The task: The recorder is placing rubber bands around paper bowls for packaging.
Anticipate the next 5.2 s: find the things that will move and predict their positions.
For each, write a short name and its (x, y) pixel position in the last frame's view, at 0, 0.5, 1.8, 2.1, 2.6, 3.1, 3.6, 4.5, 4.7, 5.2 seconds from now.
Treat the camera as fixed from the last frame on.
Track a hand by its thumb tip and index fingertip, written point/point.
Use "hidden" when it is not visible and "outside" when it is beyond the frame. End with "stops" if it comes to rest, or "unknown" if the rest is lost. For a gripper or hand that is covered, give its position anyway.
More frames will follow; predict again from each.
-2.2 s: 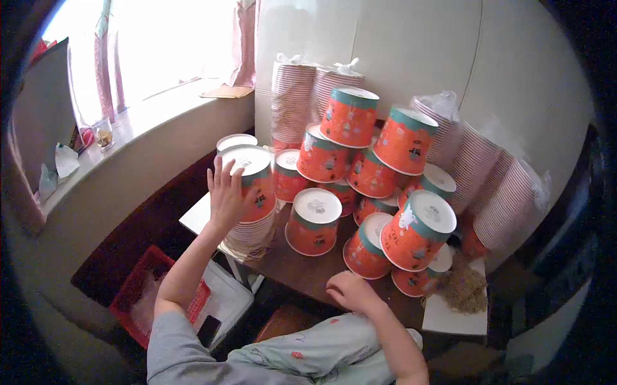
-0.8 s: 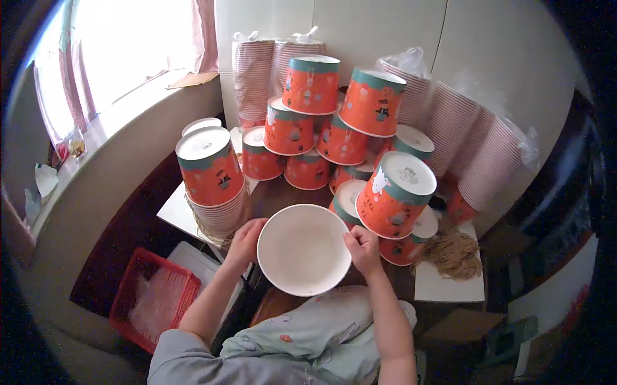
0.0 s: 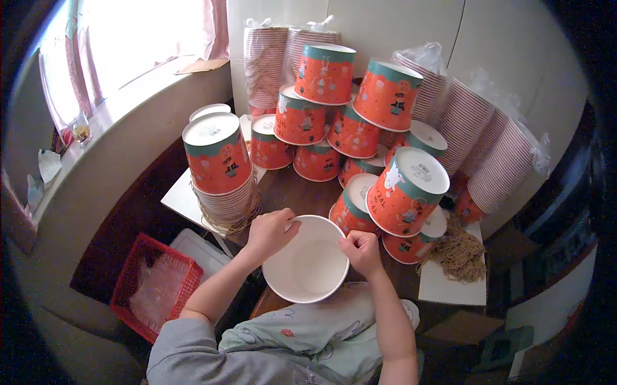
orange and teal paper bucket: (306, 259) (305, 260) (310, 227) (307, 240) (319, 244) (317, 238) (320, 237) (324, 238) (323, 236) (324, 244)
piece of tan twine: hidden hidden hidden hidden hidden hidden hidden (520, 184) (540, 155) (324, 214)
left hand: (297, 224)/(290, 222) (298, 223)/(291, 217) (279, 224)/(278, 198) (269, 223)/(276, 206) (281, 237)/(274, 207) (278, 250)/(279, 226) (285, 254)/(284, 229) (290, 255)/(288, 237) (292, 254)/(288, 236) (294, 267)/(291, 247)
right hand: (339, 240)/(346, 250) (339, 240)/(346, 251) (349, 230)/(357, 237) (353, 228)/(352, 230) (417, 273)/(414, 272) (422, 269)/(422, 266) (422, 266)/(423, 262) (530, 151)/(530, 154) (559, 130)/(558, 130) (320, 212)/(320, 208)

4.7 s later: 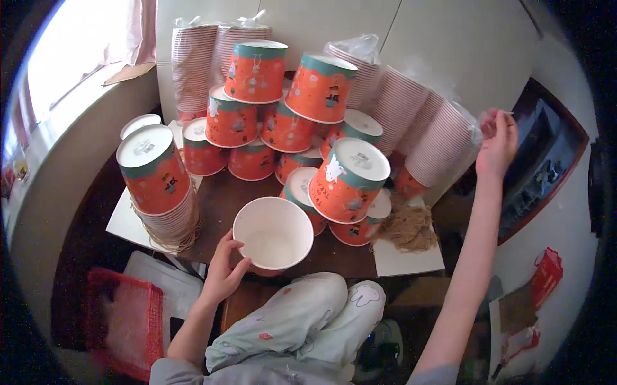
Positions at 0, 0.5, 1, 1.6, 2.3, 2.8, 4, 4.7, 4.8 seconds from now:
orange and teal paper bucket: (273, 236) (276, 244) (282, 248) (282, 248) (283, 248) (283, 248) hidden (283, 248) (283, 248)
piece of tan twine: (481, 135) (271, 216) (257, 232) (254, 234) (247, 236) stops
left hand: (247, 260)/(240, 243) (254, 273)/(245, 254) (237, 247)/(238, 236) (238, 243)/(242, 235) (242, 240)/(242, 235) (238, 237)/(238, 235) unknown
right hand: (501, 112)/(500, 112) (267, 214)/(266, 210) (256, 234)/(260, 234) (254, 236)/(257, 233) (250, 237)/(252, 234) stops

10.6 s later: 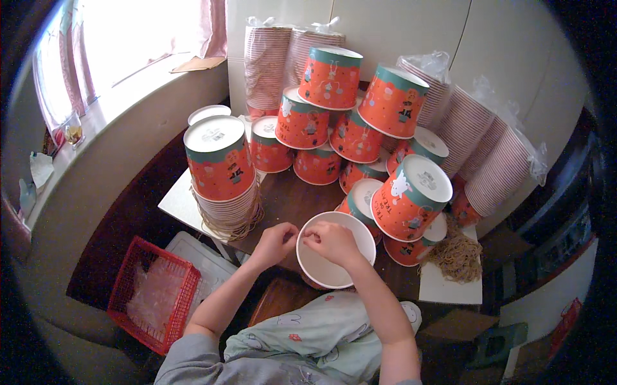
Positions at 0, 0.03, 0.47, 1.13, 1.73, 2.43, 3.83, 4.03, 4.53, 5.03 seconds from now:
piece of tan twine: (302, 236) (302, 236) (299, 232) (320, 223) (314, 224) (309, 228) (311, 227) (313, 225) (302, 229) (302, 228)
left hand: (296, 237)/(296, 233) (296, 237)/(295, 234) (281, 220)/(281, 222) (318, 219)/(315, 220) (315, 217)/(313, 222) (311, 216)/(311, 220) (308, 229)/(304, 224) (310, 222)/(304, 219) (292, 221)/(290, 220) (292, 229)/(294, 224)
right hand: (306, 240)/(307, 235) (306, 240)/(307, 235) (314, 244)/(314, 231) (331, 223)/(324, 224) (316, 228)/(323, 225) (322, 230)/(322, 220) (302, 235)/(311, 218) (304, 231)/(313, 217) stops

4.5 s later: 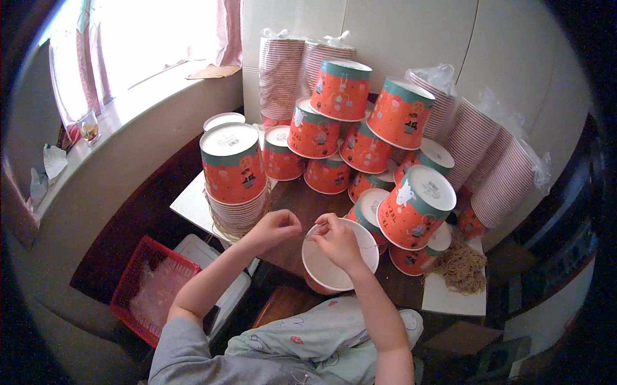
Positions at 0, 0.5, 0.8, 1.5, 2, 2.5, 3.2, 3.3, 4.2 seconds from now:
left hand: (300, 226)/(298, 225) (299, 234)/(302, 229) (304, 238)/(306, 230) (305, 236)/(304, 230) (303, 235)/(305, 236) (306, 230)/(309, 232) stops

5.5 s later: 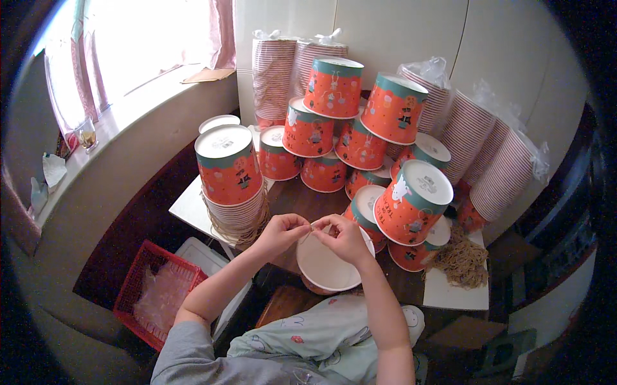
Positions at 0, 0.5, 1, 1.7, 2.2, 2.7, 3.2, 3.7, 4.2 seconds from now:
orange and teal paper bucket: (335, 257) (335, 257) (335, 257) (335, 257) (335, 257) (335, 257) (335, 257) (335, 257) (319, 252)
left hand: (308, 227)/(309, 229) (307, 227)/(308, 227) (306, 234)/(306, 233) (309, 228)/(308, 229) (307, 229)/(305, 228) (308, 237)/(306, 229) (303, 230)/(302, 229) (286, 223)/(285, 222) (280, 228)/(280, 229)
right hand: (316, 232)/(317, 226) (317, 229)/(316, 225) (314, 232)/(316, 229) (317, 228)/(316, 224) (320, 228)/(321, 227) (317, 228)/(319, 220) (316, 228)/(317, 222) (317, 227)/(316, 229) (343, 220)/(342, 225)

